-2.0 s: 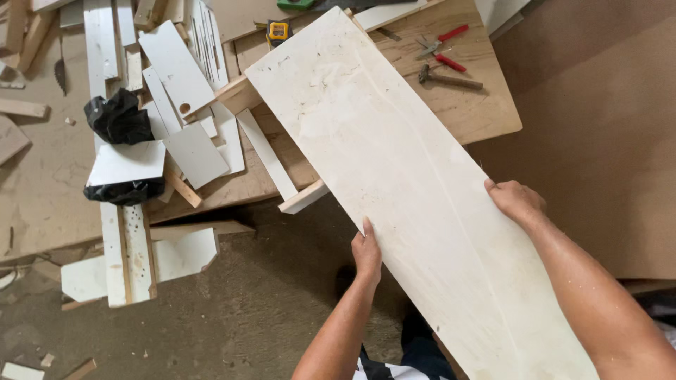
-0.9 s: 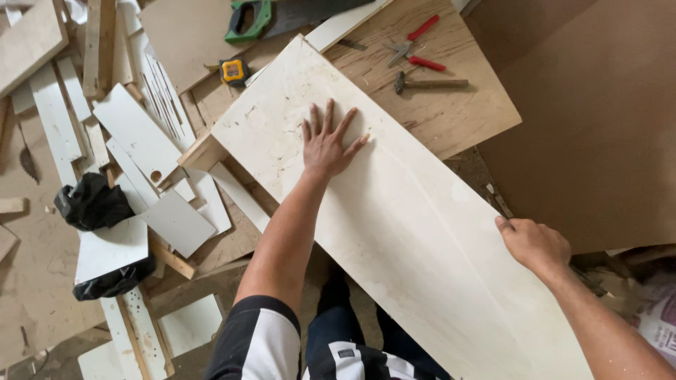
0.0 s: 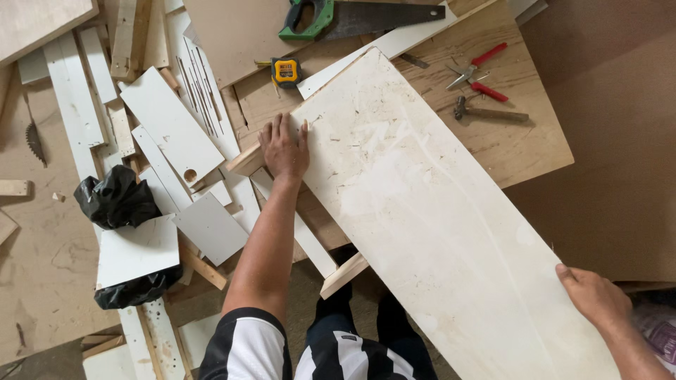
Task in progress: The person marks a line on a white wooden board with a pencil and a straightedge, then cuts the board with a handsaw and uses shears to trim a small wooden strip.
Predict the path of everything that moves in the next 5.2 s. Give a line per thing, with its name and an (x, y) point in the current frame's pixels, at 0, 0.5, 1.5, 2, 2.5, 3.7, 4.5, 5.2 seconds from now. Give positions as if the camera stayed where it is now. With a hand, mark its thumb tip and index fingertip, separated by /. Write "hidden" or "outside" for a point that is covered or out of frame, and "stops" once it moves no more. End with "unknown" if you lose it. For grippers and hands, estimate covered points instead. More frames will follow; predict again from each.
long white board: (459, 243) (457, 237) (453, 242) (457, 239) (459, 240) (461, 224) (431, 253) (429, 257)
green pencil: hidden hidden hidden hidden hidden hidden (576, 177) (529, 154)
left hand: (305, 126)/(286, 114) (298, 124)/(284, 114) (310, 122)/(302, 104) (326, 126)/(308, 100) (324, 127)/(303, 100) (321, 126)/(296, 102) stops
right hand: (561, 269)/(569, 276) (558, 266)/(566, 271) (557, 262)/(568, 270) (550, 261)/(559, 273) (542, 256)/(551, 268) (480, 166)/(486, 160) (578, 165)/(574, 163) (546, 132)/(536, 136)

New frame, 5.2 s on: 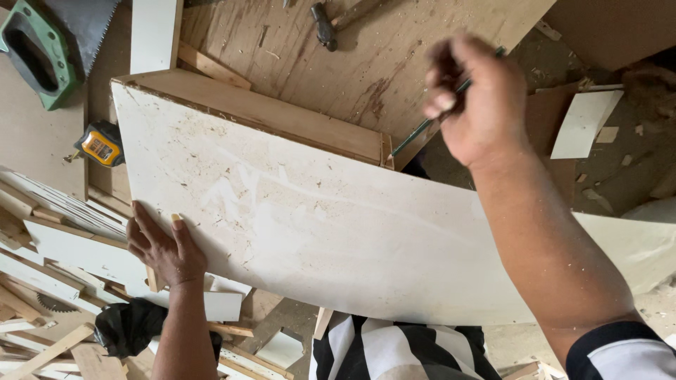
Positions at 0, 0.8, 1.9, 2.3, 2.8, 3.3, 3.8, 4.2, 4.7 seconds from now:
green pencil: (446, 103) (476, 125) (471, 121) (470, 121) (470, 121) (489, 155) (486, 159) stops
right hand: (461, 39)/(444, 59) (409, 141)/(408, 143) (409, 153)/(417, 159) (409, 155)/(416, 160) (410, 155)/(418, 159) (412, 165)/(422, 171) stops

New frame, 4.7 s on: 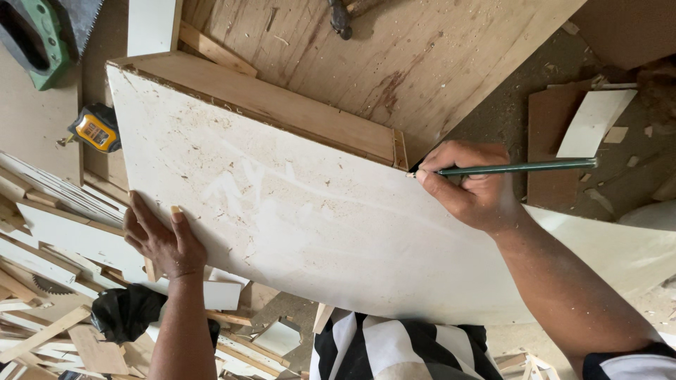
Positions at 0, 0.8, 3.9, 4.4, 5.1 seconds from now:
long white board: (407, 245) (412, 258) outside outside (430, 271)
green pencil: (503, 168) (565, 231) hidden hidden outside
wooden shelf frame: (266, 106) (266, 106) (33, 203) (94, 215) (94, 215)
left hand: (177, 210)/(132, 193) (177, 207)/(129, 191) (144, 223)/(141, 205) (486, 226)/(478, 198) (283, 299)/(279, 289)
right hand: (421, 170)/(432, 177) (512, 207)/(519, 213) unknown

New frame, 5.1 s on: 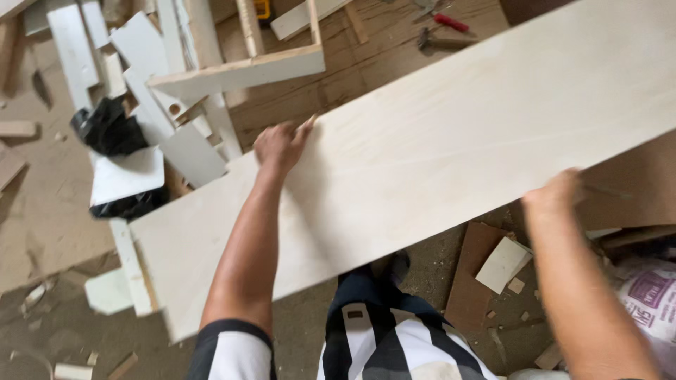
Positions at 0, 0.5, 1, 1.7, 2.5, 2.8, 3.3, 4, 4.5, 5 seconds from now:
long white board: (412, 164) (349, 151) (327, 137) (346, 140) (342, 142) (334, 132) (323, 133) (314, 134) stops
green pencil: (602, 190) (481, 179) (458, 163) (559, 108) (618, 88) (597, 61) (523, 26) (384, 36) (388, 43) outside
left hand: (314, 123)/(298, 137) (269, 121)/(257, 126) (380, 188)/(357, 144) (366, 192)/(362, 152) (342, 206)/(349, 172) (327, 193)/(335, 160) (388, 115)/(359, 97) (399, 78)/(375, 76) stops
right hand: (586, 161)/(559, 150) (466, 165)/(459, 168) (441, 151)/(435, 159) (545, 88)/(538, 89) (601, 83)/(600, 85) (578, 56)/(579, 57) (503, 13)/(506, 1) (369, 34)/(368, 33) (375, 35)/(373, 33) outside

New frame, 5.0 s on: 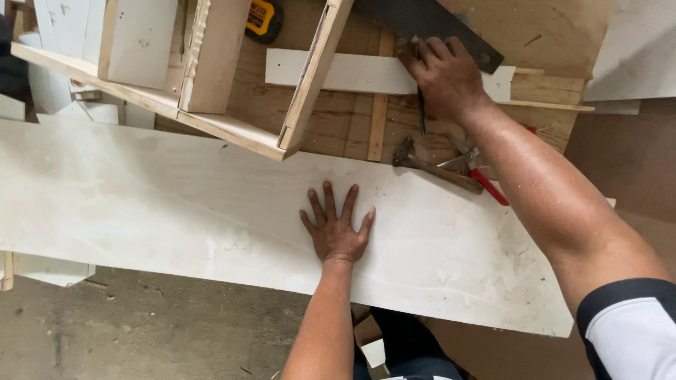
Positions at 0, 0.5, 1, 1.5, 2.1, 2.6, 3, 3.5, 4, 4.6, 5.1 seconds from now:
green pencil: (419, 93) (373, 124) (389, 129) (431, 226) (446, 366) (381, 324) (379, 327) (376, 320) stops
flat wooden straightedge strip: (381, 97) (383, 90) (397, 95) (425, 177) (449, 269) (393, 249) (392, 248) (394, 241) stops
left hand: (373, 215)/(355, 187) (373, 213)/(354, 185) (372, 215)/(355, 188) (370, 215)/(354, 186) (362, 213)/(349, 192) (394, 279)/(397, 243) (394, 288)/(400, 247) (395, 294)/(401, 247) (393, 305)/(402, 247) stops
right hand: (417, 81)/(410, 54) (381, 126)/(385, 111) (398, 134)/(404, 125) (436, 230)/(443, 216) (447, 348)/(448, 335) (391, 314)/(394, 304) (386, 323)/(393, 313) (386, 316)/(389, 306) stops

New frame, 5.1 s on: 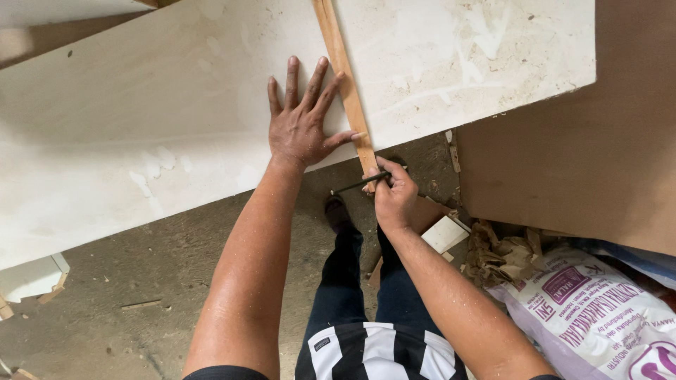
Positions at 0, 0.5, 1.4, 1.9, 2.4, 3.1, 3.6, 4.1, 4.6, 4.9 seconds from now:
green pencil: (365, 182) (370, 181) (368, 176) (368, 179) (368, 178) (371, 178) (402, 180) (425, 152) (420, 152) (418, 150)
flat wooden straightedge strip: (344, 82) (343, 76) (342, 79) (343, 78) (342, 76) (340, 72) stops
left hand: (360, 148)/(343, 77) (361, 139)/(337, 71) (361, 136)/(342, 76) (360, 134)/(339, 75) (361, 138)/(339, 75) stops
right hand: (373, 170)/(373, 160) (373, 162)/(378, 160) (367, 160)/(371, 159) (368, 161)/(372, 163) (368, 161)/(371, 162) (368, 160)/(371, 161) (386, 166)/(386, 157) (389, 150)/(388, 148) stops

